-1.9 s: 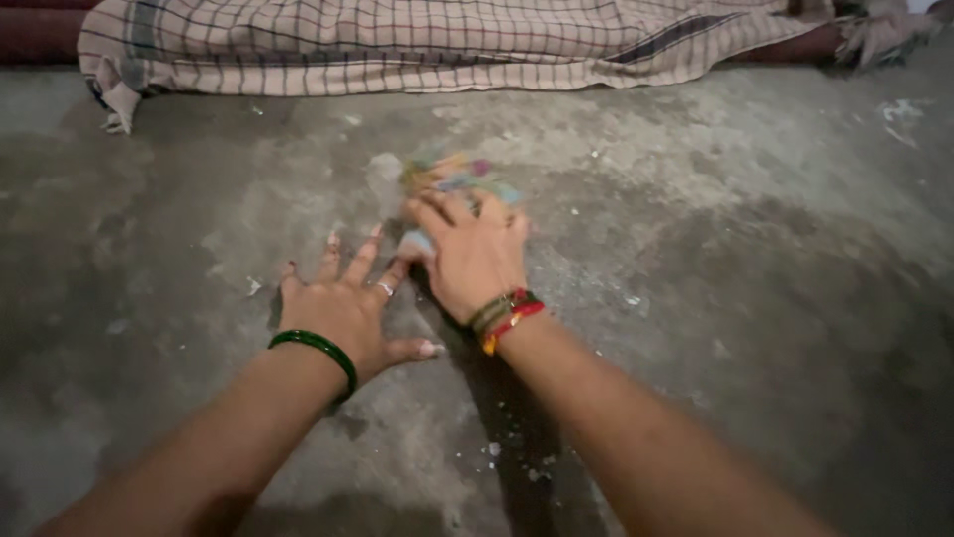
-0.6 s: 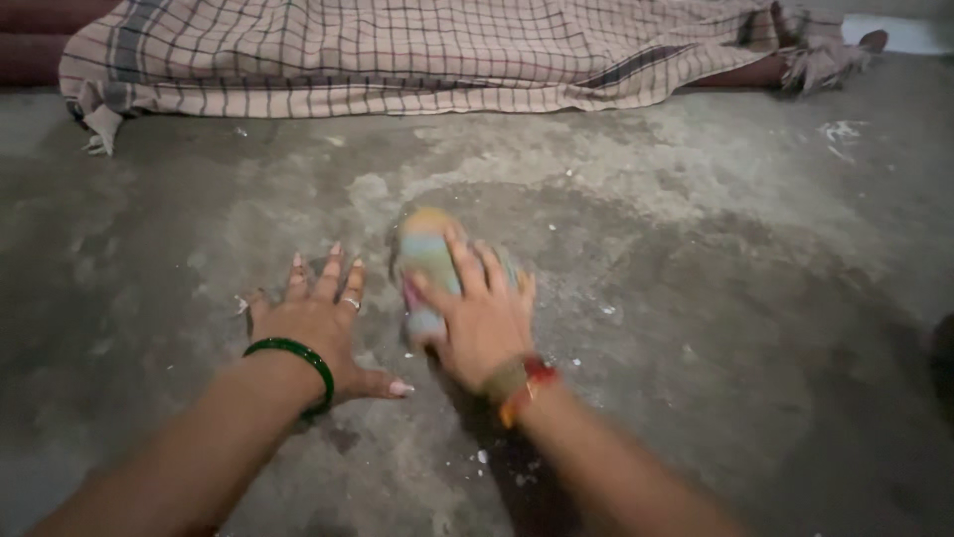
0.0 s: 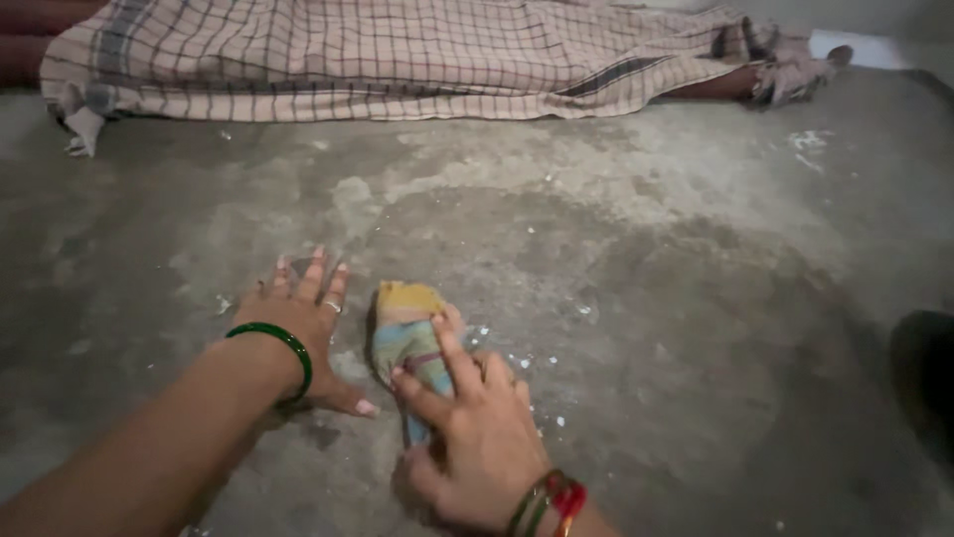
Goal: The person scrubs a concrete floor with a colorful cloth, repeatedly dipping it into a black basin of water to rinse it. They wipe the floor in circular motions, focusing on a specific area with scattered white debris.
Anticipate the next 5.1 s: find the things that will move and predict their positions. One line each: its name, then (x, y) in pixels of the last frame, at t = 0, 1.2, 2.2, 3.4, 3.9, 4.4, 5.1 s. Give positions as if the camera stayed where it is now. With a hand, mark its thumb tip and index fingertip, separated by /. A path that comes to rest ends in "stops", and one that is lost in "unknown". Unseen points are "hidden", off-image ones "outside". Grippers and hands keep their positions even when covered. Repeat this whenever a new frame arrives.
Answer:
multicolored cleaning cloth: (416, 346) (378, 269) (401, 400) (407, 362) (429, 352) (468, 481) (476, 481)
left hand: (364, 415)/(339, 265) (363, 412)/(329, 270) (348, 442)/(319, 287) (373, 387)/(347, 317) (388, 407)/(371, 349) (375, 414)/(367, 345) (361, 426)/(365, 356)
right hand: (418, 460)/(399, 380) (379, 323)/(359, 298) (414, 491)/(383, 431) (425, 438)/(395, 393) (443, 430)/(412, 383) outside/(466, 511) outside/(469, 502)

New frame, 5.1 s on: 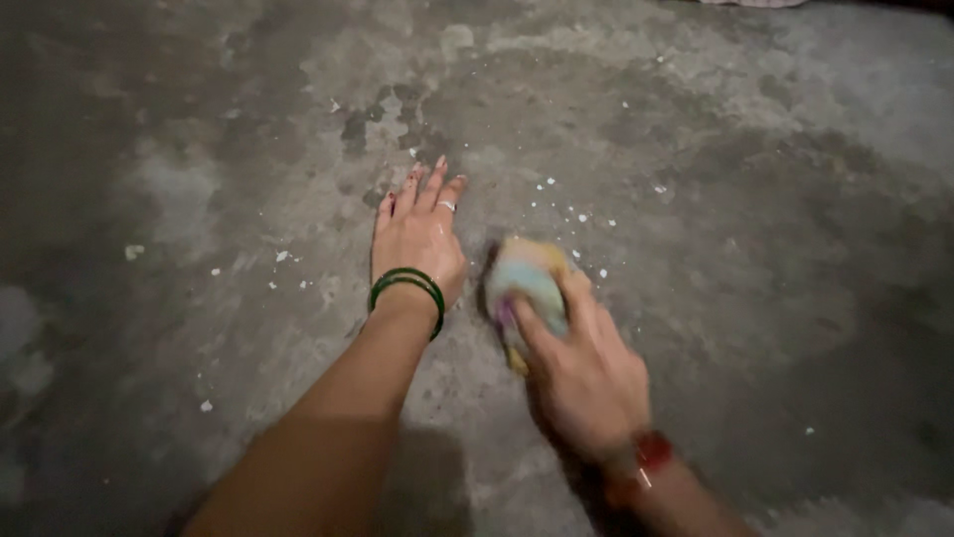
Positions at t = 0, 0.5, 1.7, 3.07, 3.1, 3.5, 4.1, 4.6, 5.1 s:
multicolored cleaning cloth: (528, 289) (567, 353) (611, 233) (735, 189) (732, 198) (713, 239) (734, 284) (734, 253) (754, 190)
left hand: (441, 240)/(455, 186) (449, 236)/(465, 183) (541, 239)/(538, 193) (636, 250)/(629, 201) (636, 251)/(630, 202) (630, 255)/(627, 206) (636, 255)/(635, 207) (630, 253)/(628, 205) (631, 248)/(627, 200)
right hand: (531, 352)/(518, 301) (583, 438)/(545, 371) (599, 296)/(594, 248) (715, 233)/(735, 199) (709, 246)/(730, 213) (698, 286)/(707, 261) (710, 348)/(717, 304) (716, 320)/(715, 280) (731, 233)/(738, 197)

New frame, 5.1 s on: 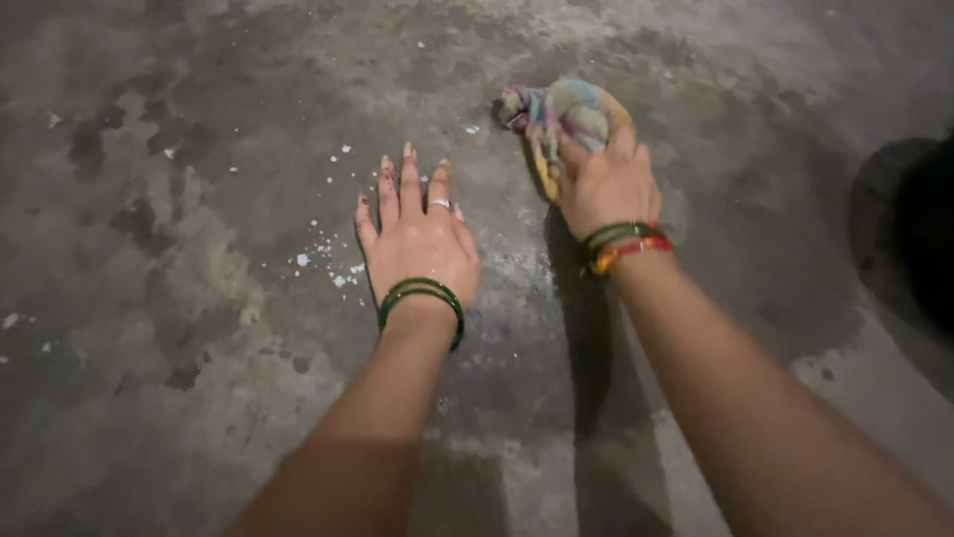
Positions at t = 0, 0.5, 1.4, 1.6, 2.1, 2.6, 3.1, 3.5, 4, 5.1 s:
multicolored cleaning cloth: (566, 119) (565, 120) (576, 142) (573, 258) (562, 165) (551, 128) (646, 224) (660, 233) (687, 182) (729, 278)
left hand: (454, 216)/(438, 162) (454, 219)/(439, 168) (453, 223)/(438, 170) (456, 225)/(443, 174) (456, 225)/(442, 171) (454, 223)/(438, 169) (589, 225)/(572, 164) (576, 230)/(570, 175) (574, 226)/(563, 171) (564, 241)/(563, 188)
right hand: (558, 172)/(554, 131) (558, 179)/(560, 137) (597, 211)/(577, 179) (590, 347)/(562, 295) (577, 246)/(561, 208) (555, 179)/(552, 145) (668, 272)/(658, 224) (653, 320)/(656, 281) (747, 198)/(764, 152) (806, 301)/(817, 286)

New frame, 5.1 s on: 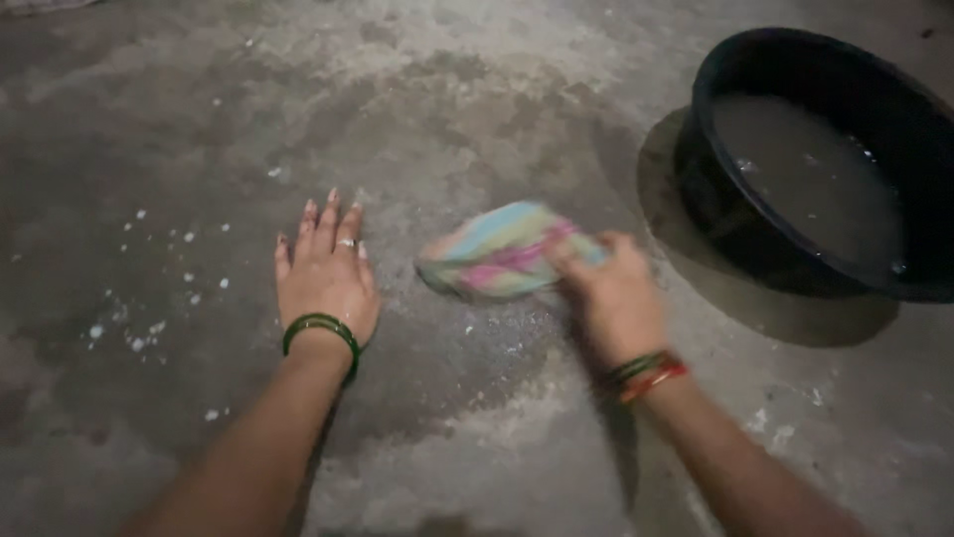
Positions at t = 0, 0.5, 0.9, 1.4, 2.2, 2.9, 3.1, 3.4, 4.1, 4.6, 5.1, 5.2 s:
multicolored cleaning cloth: (507, 254) (453, 261) (536, 292) (604, 314) (502, 324) (476, 327) (453, 345) (599, 261) (599, 233) (843, 130) (791, 170) (791, 169)
left hand: (358, 252)/(348, 205) (349, 251)/(343, 209) (352, 254)/(345, 206) (359, 266)/(350, 218) (360, 275)/(353, 227) (357, 276)/(353, 228) (359, 277)/(356, 229) (361, 281)/(356, 230) (387, 262)/(368, 220) (805, 132)/(847, 74) (753, 208)/(764, 143) (761, 198)/(764, 136)
right hand: (566, 259)/(582, 244) (435, 341)/(440, 288) (587, 305)/(564, 293) (638, 332)/(599, 310) (513, 357)/(488, 341) (483, 373)/(454, 363) (495, 377)/(455, 367) (615, 308)/(600, 287) (660, 241)/(617, 196) (887, 157)/(872, 116) (765, 215)/(778, 169) (756, 234)/(766, 191)

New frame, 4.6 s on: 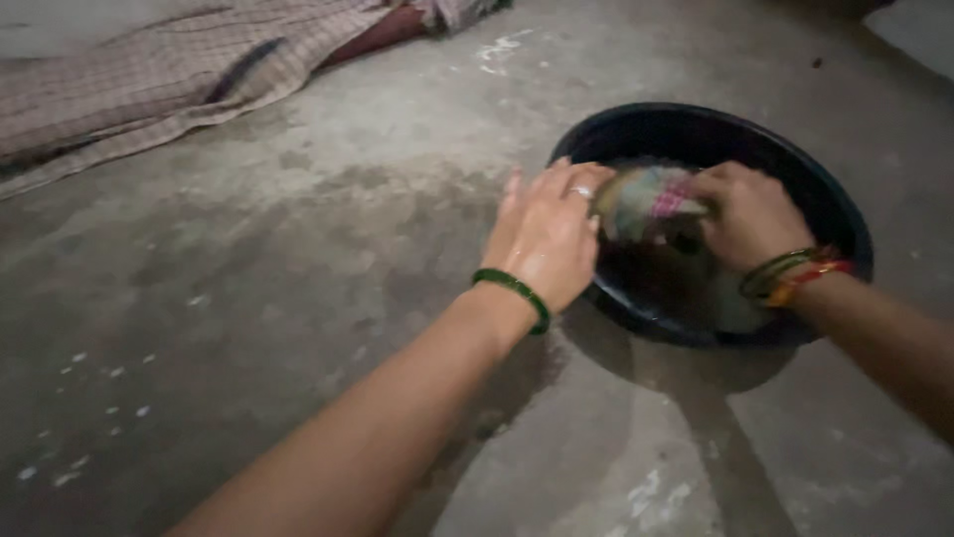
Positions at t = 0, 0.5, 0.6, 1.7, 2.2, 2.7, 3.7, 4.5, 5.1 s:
multicolored cleaning cloth: (648, 204) (664, 226) (666, 224) (633, 263) (732, 151) (814, 170) (698, 171) (234, 342) (111, 416)
left hand: (596, 219)/(613, 171) (631, 266)/(634, 206) (636, 257)/(632, 201) (630, 202)/(610, 208) (652, 147)/(692, 160) (863, 195)/(838, 136) (666, 103)/(668, 142) (135, 294)/(186, 314) (67, 394)/(85, 370)
right hand: (708, 214)/(688, 182) (653, 268)/(664, 222) (653, 284)/(661, 242) (655, 272)/(638, 248) (803, 119)/(764, 117) (831, 133)/(745, 151) (727, 138)/(680, 165) (292, 279)/(313, 256) (5, 529)/(11, 455)

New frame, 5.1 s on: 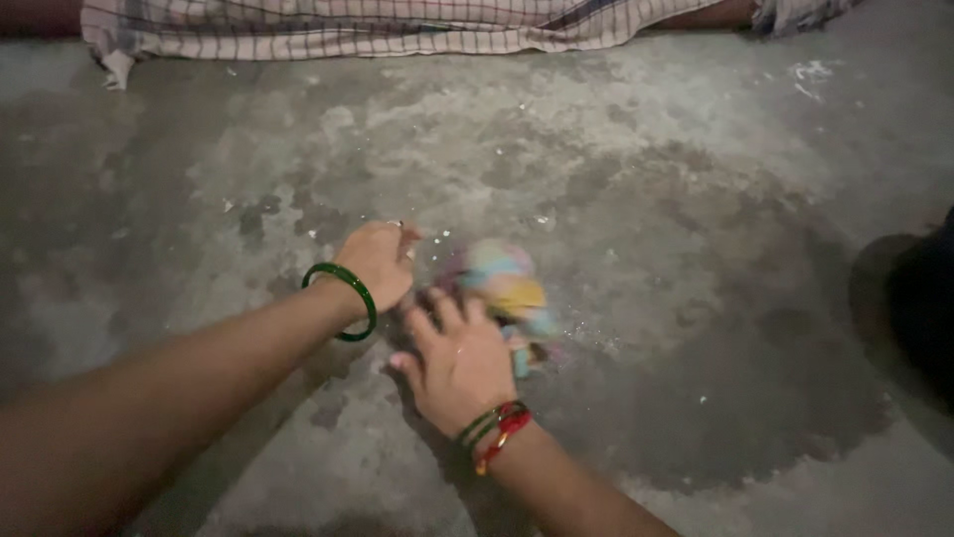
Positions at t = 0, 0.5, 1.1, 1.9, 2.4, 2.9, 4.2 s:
multicolored cleaning cloth: (496, 298) (506, 265) (370, 284) (324, 222) (324, 249) (347, 348) (378, 366)
left hand: (403, 256)/(411, 239) (373, 251)/(382, 221) (285, 263)/(297, 215) (270, 263)/(278, 212) (270, 270)/(283, 221) (269, 266)/(279, 221) (323, 279)/(324, 234)
right hand: (397, 360)/(410, 298) (490, 304)/(528, 236) (355, 306)/(353, 241) (363, 234)/(313, 195) (351, 252)/(310, 222) (376, 365)/(335, 313) (394, 399)/(356, 330)

